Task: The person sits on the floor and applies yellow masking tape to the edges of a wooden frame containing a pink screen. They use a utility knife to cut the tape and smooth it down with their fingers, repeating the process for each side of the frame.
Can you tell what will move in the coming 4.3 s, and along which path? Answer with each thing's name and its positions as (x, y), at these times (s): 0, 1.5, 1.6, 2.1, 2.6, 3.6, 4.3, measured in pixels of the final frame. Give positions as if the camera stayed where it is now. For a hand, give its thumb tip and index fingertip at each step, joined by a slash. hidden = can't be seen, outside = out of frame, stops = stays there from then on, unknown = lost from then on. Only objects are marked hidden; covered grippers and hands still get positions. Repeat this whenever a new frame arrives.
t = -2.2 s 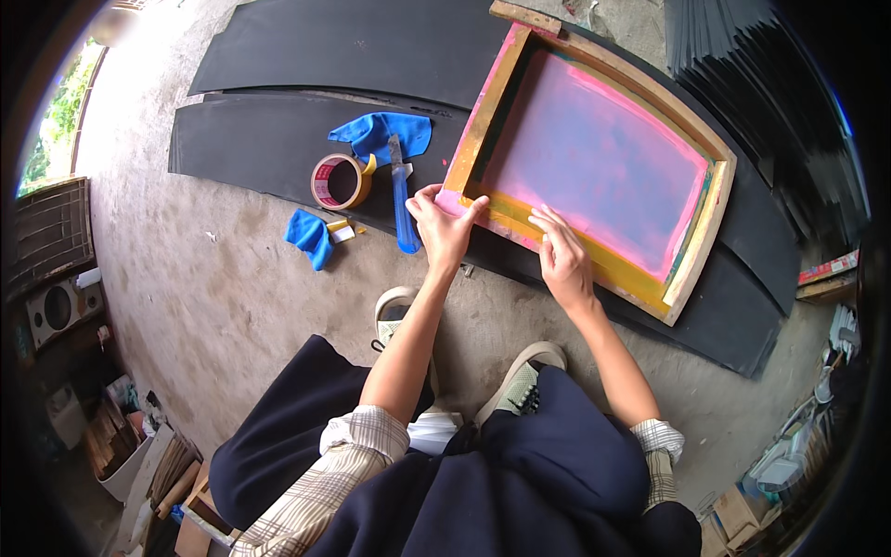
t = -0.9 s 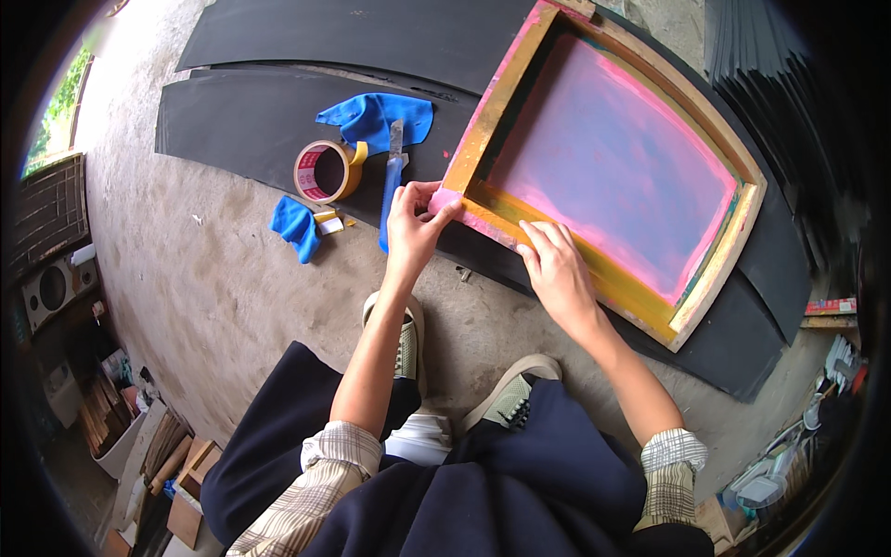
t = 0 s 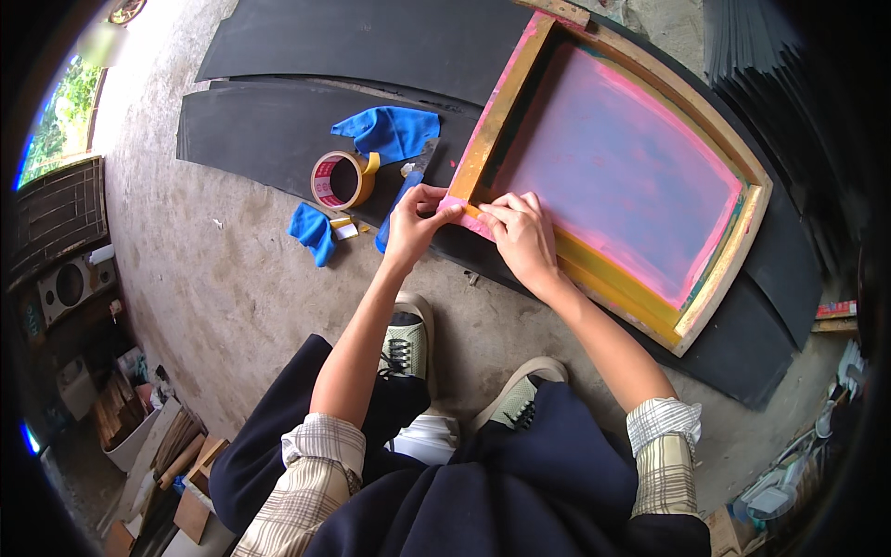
wooden frame with pink screen: (615, 174) (623, 175) (629, 179) (633, 188) (641, 192) (642, 185) (633, 179)
left hand: (461, 208)/(450, 196) (462, 219)/(462, 202) (476, 212)/(469, 199) (605, 289)/(607, 285) (663, 334)/(660, 325) (651, 332)/(659, 318) (585, 285)/(621, 295)
right hand: (483, 218)/(482, 209) (491, 222)/(511, 215) (532, 238)/(557, 227) (704, 304)/(722, 301) (701, 303)/(717, 296) stops

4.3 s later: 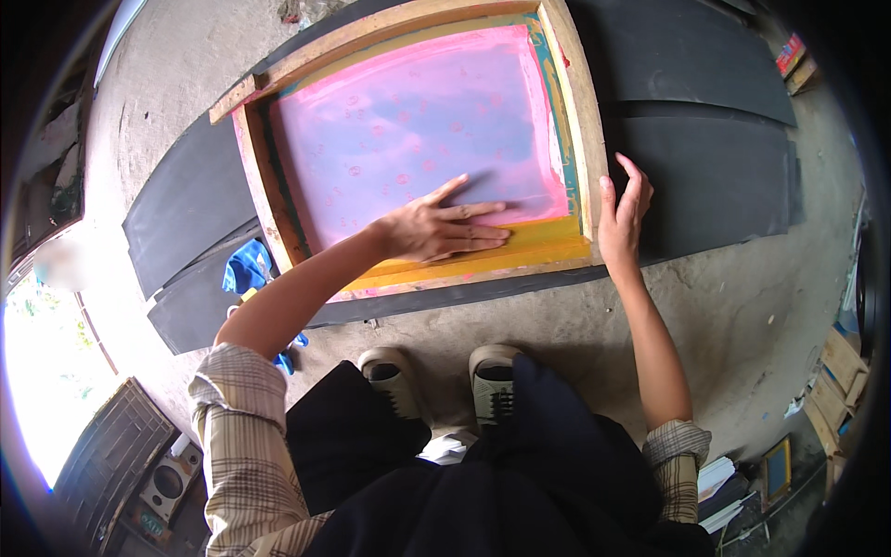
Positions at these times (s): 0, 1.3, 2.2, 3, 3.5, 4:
wooden frame with pink screen: (415, 139) (414, 136) (417, 135) (424, 143) (400, 154) hidden
left hand: (461, 262)/(503, 245) (512, 251)/(551, 226) (528, 246)/(568, 238) (308, 312)/(282, 291) (407, 267)/(412, 251) (116, 336)/(104, 270)
right hand: (601, 179)/(619, 157) (597, 178)/(618, 153) (598, 179)/(617, 155) (588, 164)/(616, 140) (620, 174)/(665, 125) unknown

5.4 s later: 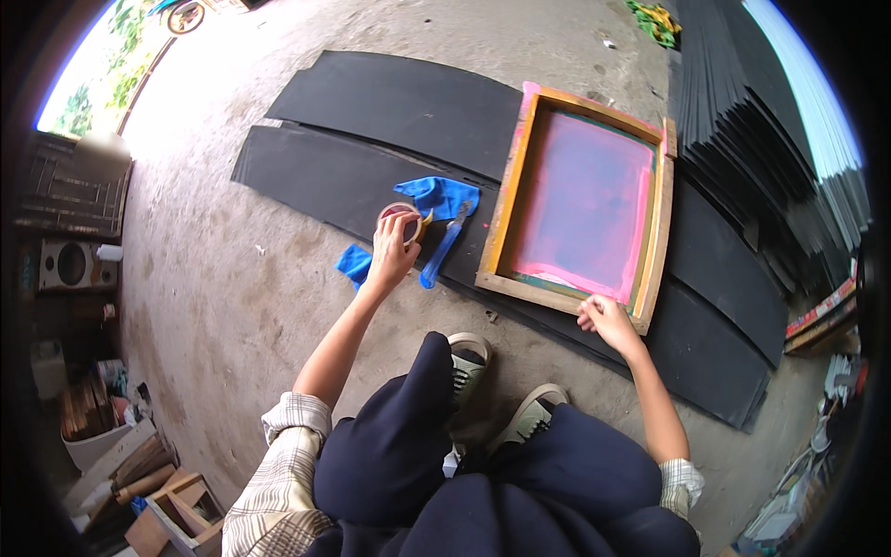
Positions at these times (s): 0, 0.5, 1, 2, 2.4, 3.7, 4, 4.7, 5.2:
roll of yellow tape: (400, 224) (410, 221) (319, 284) (483, 253) (479, 283) (483, 275) (485, 275) (462, 268) (460, 274)
strip of yellow tape: hidden hidden hidden hidden (576, 313) (570, 308) (571, 309) (554, 307) (557, 307)
left hand: (416, 239)/(419, 216) (412, 254)/(415, 247) (341, 311)/(351, 307) (476, 252)/(468, 260) (493, 279)/(463, 281) (493, 268)/(469, 271) (496, 268)/(471, 271) (477, 272)/(458, 263) (483, 277)/(461, 273)
right hand: (583, 302)/(581, 312) (482, 244)/(479, 198) (444, 288)/(453, 212) (553, 225)/(578, 214) (647, 341)/(661, 351) (634, 325)/(645, 336) (635, 324)/(646, 337) (634, 326)/(651, 349) (635, 322)/(646, 346)

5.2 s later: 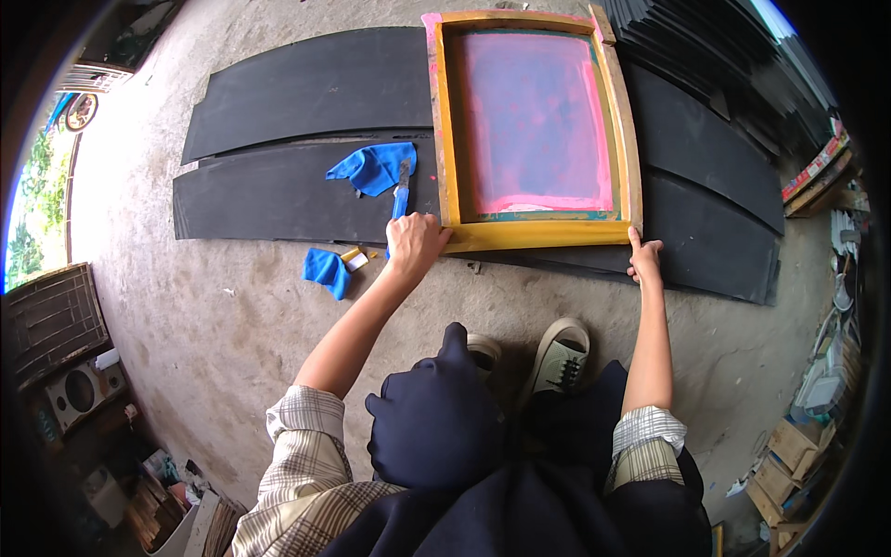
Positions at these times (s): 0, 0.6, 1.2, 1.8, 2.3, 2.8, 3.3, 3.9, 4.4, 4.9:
blue utility knife: (401, 196) (401, 196) (401, 196) (401, 196) (393, 199) (464, 180) (474, 252) (467, 255) (468, 254) (476, 271)
left hand: (451, 232)/(427, 236) (448, 234)/(425, 237) (462, 227)/(440, 216) (422, 198)/(405, 194) (405, 206)/(390, 196) (443, 178)/(445, 168) (449, 215)/(443, 208) (455, 224)/(446, 212) stops
right hand: (627, 225)/(646, 246) (628, 224)/(644, 246) (640, 225)/(659, 243) (534, 223)/(541, 212) (497, 216)/(495, 206) (456, 155)/(456, 162) (471, 261)/(485, 257) (463, 265)/(475, 263) (462, 266)/(474, 262) (465, 292)/(478, 284)

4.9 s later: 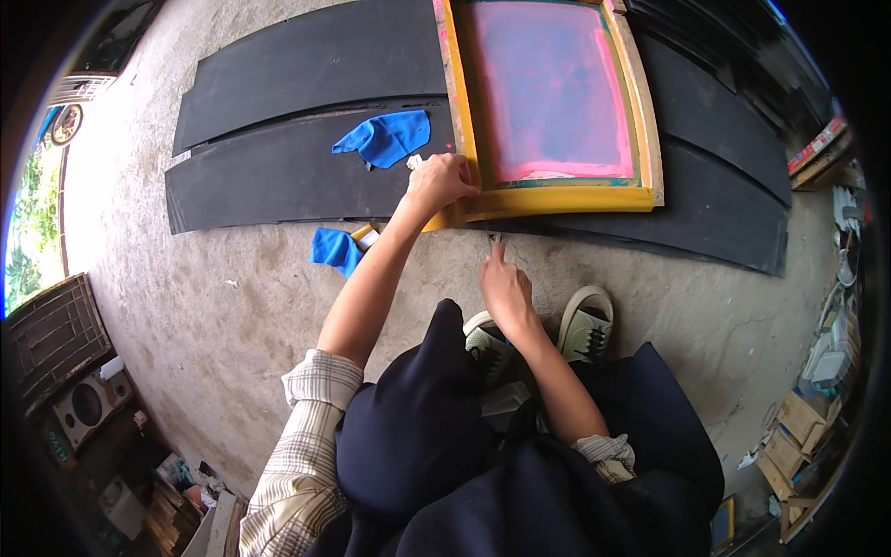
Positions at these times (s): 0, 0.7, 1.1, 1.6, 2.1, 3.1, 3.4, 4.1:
roll of yellow tape: (443, 214) (425, 217) (357, 192) (371, 198) stops
blue utility knife: (494, 244) (518, 176) (521, 174) (575, 183) (726, 177) (679, 224) (664, 237) (664, 237)
strip of yellow tape: (568, 201) (566, 202) (568, 201) (560, 202) (565, 191) (567, 201) (642, 200) (728, 246)
left hand: (476, 193)/(461, 182) (464, 210)/(450, 189) (393, 178)/(375, 169) (490, 226)/(479, 225) (481, 185)/(478, 194) (465, 201)/(460, 210) (510, 200)/(515, 199) (530, 242)/(555, 203)
right hand: (484, 265)/(497, 257) (502, 204)/(526, 178) (506, 193)/(528, 174) (564, 195)/(580, 172) (718, 192)/(730, 164) (647, 199)/(656, 198) (741, 214)/(751, 189) (782, 265)/(781, 249)

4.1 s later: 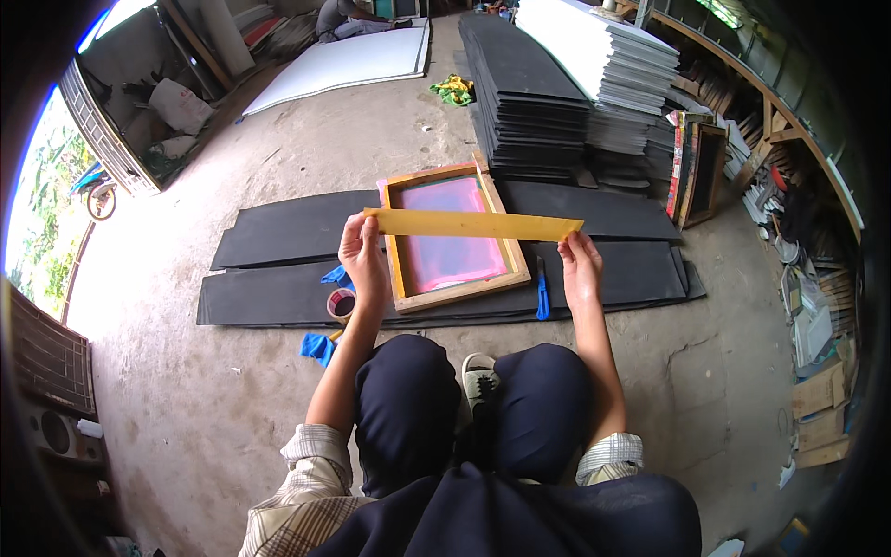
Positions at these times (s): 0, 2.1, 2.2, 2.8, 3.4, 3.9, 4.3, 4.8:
strip of yellow tape: (473, 224) (458, 284) stops
left hand: (368, 220)/(372, 212) (402, 294)/(394, 293) (402, 295)/(394, 294) (404, 297)/(400, 293) (405, 304)/(403, 300) stops
right hand: (572, 234)/(570, 228) (521, 272)/(526, 270) stops

